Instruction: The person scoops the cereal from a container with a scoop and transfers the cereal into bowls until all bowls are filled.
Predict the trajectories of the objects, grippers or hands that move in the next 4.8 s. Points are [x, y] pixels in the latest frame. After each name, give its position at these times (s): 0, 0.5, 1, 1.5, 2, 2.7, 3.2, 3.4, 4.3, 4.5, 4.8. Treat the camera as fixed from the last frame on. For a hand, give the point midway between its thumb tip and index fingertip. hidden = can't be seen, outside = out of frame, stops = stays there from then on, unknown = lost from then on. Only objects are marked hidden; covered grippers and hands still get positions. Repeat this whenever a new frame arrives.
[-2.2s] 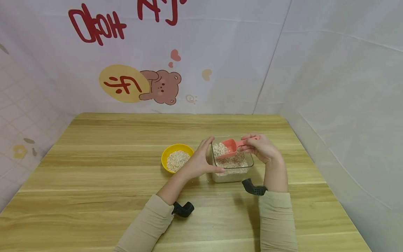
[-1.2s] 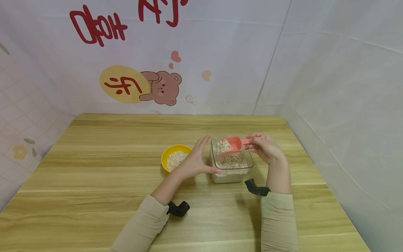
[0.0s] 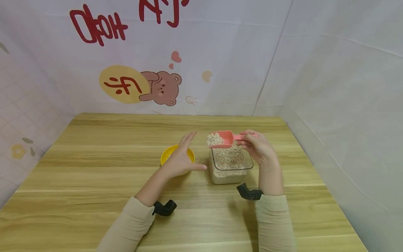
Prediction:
pink plastic scoop: [226, 139] [218, 138] [209, 141] [202, 144] [198, 148] [196, 150] [198, 150] [200, 150] [204, 146] [206, 146] [211, 143]
left hand: [202, 149] [189, 151] [179, 155] [176, 159] stops
right hand: [242, 136] [233, 136] [224, 138] [215, 140] [209, 143] [204, 147] [207, 146] [208, 145] [216, 142] [219, 141] [225, 138]

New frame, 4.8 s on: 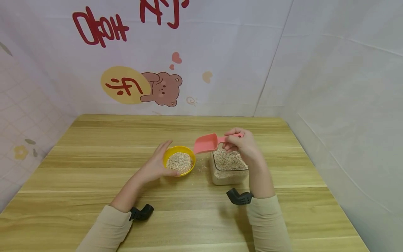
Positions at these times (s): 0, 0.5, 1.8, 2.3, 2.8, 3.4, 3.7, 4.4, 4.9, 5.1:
pink plastic scoop: [212, 142] [224, 138] [242, 144] [245, 147] [240, 150] [236, 152] [232, 152] [227, 152] [229, 150] [230, 149]
right hand: [225, 138] [238, 135] [258, 141] [256, 143] [251, 145] [244, 146] [238, 146] [234, 146] [240, 144] [241, 144]

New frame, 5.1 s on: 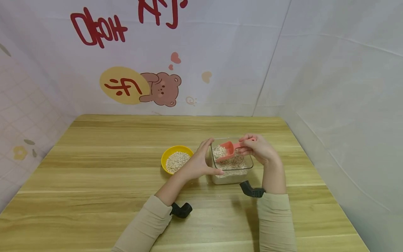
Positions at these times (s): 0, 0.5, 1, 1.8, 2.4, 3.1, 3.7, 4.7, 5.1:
pink plastic scoop: [229, 149] [232, 148] [235, 146] [233, 142] [226, 140] [213, 141] [204, 144] [195, 149] [195, 150]
left hand: [220, 154] [219, 154] [216, 153] [209, 150] [197, 152] [180, 156] [172, 160] stops
right hand: [240, 143] [244, 143] [248, 142] [249, 138] [242, 136] [227, 137] [218, 140] [204, 144] [204, 145]

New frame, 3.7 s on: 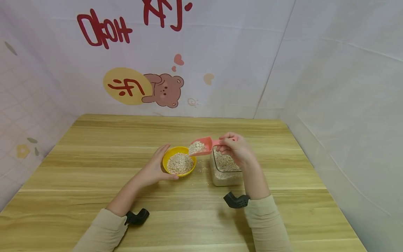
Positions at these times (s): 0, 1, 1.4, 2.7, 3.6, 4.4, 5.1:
pink plastic scoop: [207, 145] [197, 149] [197, 150] [201, 149] [207, 144] [223, 140] [236, 143]
left hand: [174, 161] [174, 162] [174, 162] [175, 163] [180, 157] [195, 154] [209, 155]
right hand: [220, 141] [206, 145] [206, 146] [210, 145] [220, 140] [238, 136] [251, 139]

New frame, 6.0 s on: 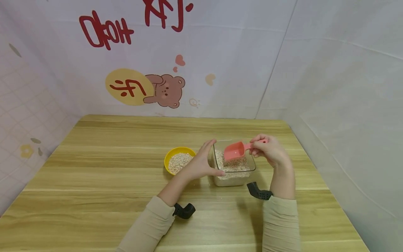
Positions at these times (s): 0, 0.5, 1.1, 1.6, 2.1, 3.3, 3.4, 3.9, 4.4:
pink plastic scoop: [239, 150] [237, 152] [232, 153] [229, 154] [226, 152] [232, 148] [233, 148] [236, 146] [237, 144]
right hand: [252, 145] [248, 147] [239, 147] [235, 146] [234, 147] [245, 144] [246, 144] [251, 142] [253, 141]

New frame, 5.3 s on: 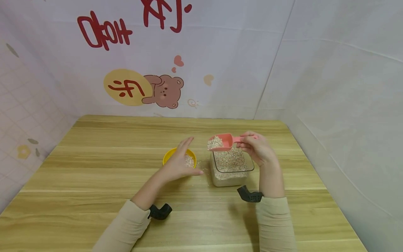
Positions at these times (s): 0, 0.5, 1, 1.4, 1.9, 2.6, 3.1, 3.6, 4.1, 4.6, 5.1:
pink plastic scoop: [227, 141] [219, 141] [209, 144] [203, 146] [199, 148] [197, 150] [197, 151] [199, 150] [199, 150] [199, 149] [203, 146]
left hand: [199, 154] [186, 156] [177, 160] [174, 162] stops
right hand: [242, 138] [233, 138] [222, 140] [216, 143] [210, 145] [206, 147] [205, 148] [206, 146] [207, 146] [210, 145] [215, 141]

